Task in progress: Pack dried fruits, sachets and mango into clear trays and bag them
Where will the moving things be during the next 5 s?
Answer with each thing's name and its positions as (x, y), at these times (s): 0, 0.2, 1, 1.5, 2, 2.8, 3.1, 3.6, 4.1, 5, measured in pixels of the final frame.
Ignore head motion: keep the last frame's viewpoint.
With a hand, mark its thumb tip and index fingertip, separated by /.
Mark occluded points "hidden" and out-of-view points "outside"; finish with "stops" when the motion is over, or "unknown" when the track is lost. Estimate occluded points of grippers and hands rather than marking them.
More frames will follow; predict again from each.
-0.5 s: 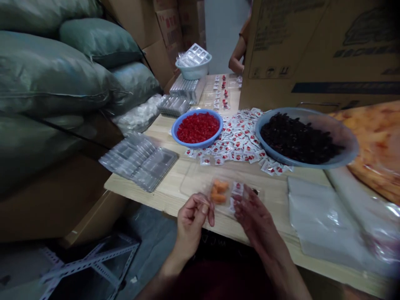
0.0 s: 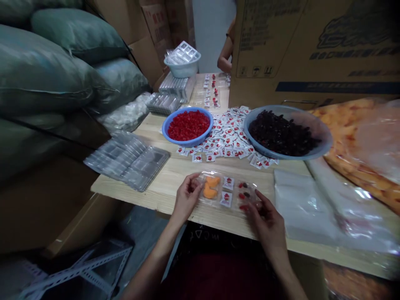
clear compartment tray of fruit and sachets: (227, 193) (226, 188) (233, 212) (218, 187) (215, 188) (235, 191) (242, 192) (256, 210) (260, 212) (280, 211)
clear plastic tray lid: (227, 189) (226, 187) (234, 211) (218, 187) (215, 188) (236, 191) (243, 192) (256, 210) (261, 212) (281, 211)
clear plastic bag: (304, 207) (304, 207) (304, 207) (304, 207) (303, 198) (304, 202) (302, 204) (299, 203) (296, 203) (300, 208)
left hand: (203, 184)/(200, 175) (205, 177)/(203, 171) (218, 207)/(219, 197) (209, 193)/(207, 185) (206, 197)/(204, 188) (222, 195)/(221, 187) (232, 195)/(230, 187) (247, 212)/(243, 201) (249, 215)/(246, 202) (271, 214)/(267, 205)
right hand: (249, 202)/(255, 189) (249, 195)/(255, 184) (259, 211)/(261, 189) (281, 206)/(282, 205) (298, 218)/(294, 219) (295, 211)/(297, 223) (293, 213)/(294, 222) (301, 213)/(299, 216) (297, 205)/(295, 210) (287, 224)/(283, 225)

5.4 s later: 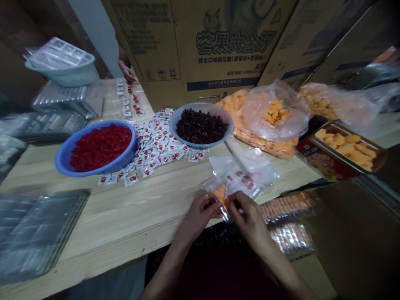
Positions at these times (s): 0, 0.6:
left hand: (223, 205)/(224, 202) (206, 194)/(205, 195)
right hand: (232, 202)/(230, 205) (211, 233)/(210, 208)

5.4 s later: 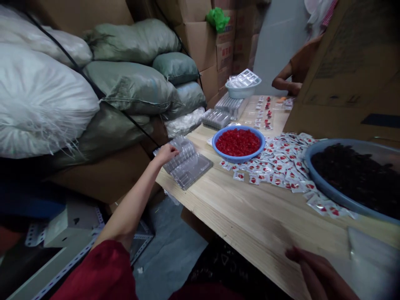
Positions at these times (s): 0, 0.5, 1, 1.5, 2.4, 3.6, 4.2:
clear compartment tray: (178, 150) (177, 152) (176, 152) (176, 129) (270, 222) stops
red dried fruit piece: hidden hidden hidden hidden hidden (298, 231) (289, 228)
dark dried fruit piece: hidden hidden hidden hidden hidden (369, 183) (295, 226)
left hand: (179, 153)/(177, 156) (183, 151)/(178, 155) (181, 154)/(179, 155) (175, 146)/(176, 147) (243, 150)/(241, 150) (310, 228)/(313, 231) (239, 151)/(234, 150)

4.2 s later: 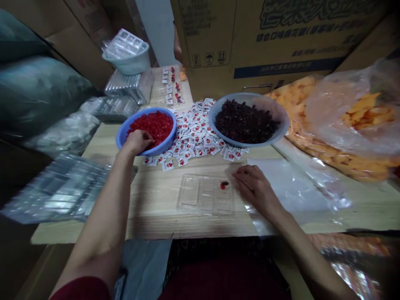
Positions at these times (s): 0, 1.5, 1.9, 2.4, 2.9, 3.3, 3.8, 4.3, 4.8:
pair of red dried fruits: hidden hidden hidden hidden (139, 137) (218, 201) (219, 207) stops
white and red sachet: hidden hidden hidden hidden hidden hidden (165, 167) (168, 173) (204, 185)
left hand: (155, 142)/(150, 142) (172, 172)/(175, 170) (167, 168)/(167, 162) (149, 147)/(145, 146) (141, 139)/(138, 136) (216, 206)/(220, 206) (197, 189)/(202, 186) (173, 174)/(172, 174) (206, 188)/(205, 180)
right hand: (238, 181)/(231, 179) (228, 197)/(222, 196) (221, 216)/(212, 213) (252, 180)/(246, 174) (234, 227)/(226, 220) (231, 229)/(222, 224) (227, 224)/(219, 212) (231, 225)/(222, 216) (239, 170)/(233, 163)

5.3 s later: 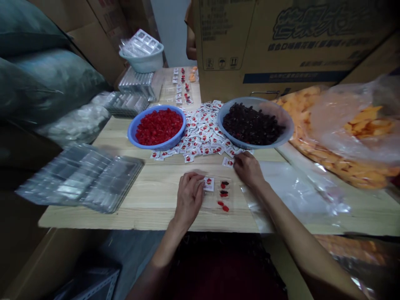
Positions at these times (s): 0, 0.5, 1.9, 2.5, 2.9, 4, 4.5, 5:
white and red sachet: (229, 162) (230, 162) (210, 203) stops
orange mango pieces: hidden hidden hidden hidden (371, 131) (204, 185) (192, 190) (194, 189)
left hand: (202, 184)/(206, 179) (210, 176)/(212, 171) unknown
right hand: (237, 161)/(234, 159) (232, 165)/(232, 165) (379, 113)/(371, 118) unknown

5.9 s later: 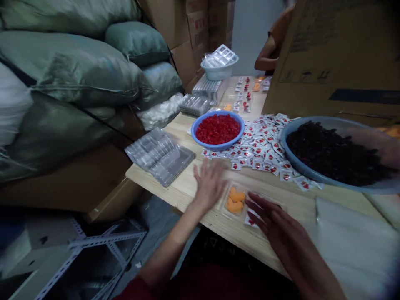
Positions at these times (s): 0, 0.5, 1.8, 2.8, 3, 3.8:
clear compartment tray: (253, 210) (253, 210) (253, 210) (253, 210) (254, 209) (257, 225)
clear plastic tray lid: (175, 166) (178, 164) (179, 161) (261, 208) (258, 207) (266, 227)
white and red sachet: (256, 199) (256, 199) (256, 199) (256, 199) (256, 199) (262, 212)
white and red sachet: (251, 219) (251, 219) (251, 219) (251, 219) (251, 219) (255, 238)
orange mango pieces: (236, 201) (236, 201) (236, 201) (236, 201) (236, 201) (235, 213)
left hand: (226, 182)/(226, 167) (184, 164)/(181, 169) (182, 167)/(182, 170) (230, 198)/(223, 184) (231, 190)/(228, 180) (237, 210)/(234, 199)
right hand: (277, 208)/(261, 196) (290, 224)/(280, 212) (290, 230)/(280, 216) (282, 229)/(289, 213) (279, 217)/(289, 204) (293, 237)/(299, 216)

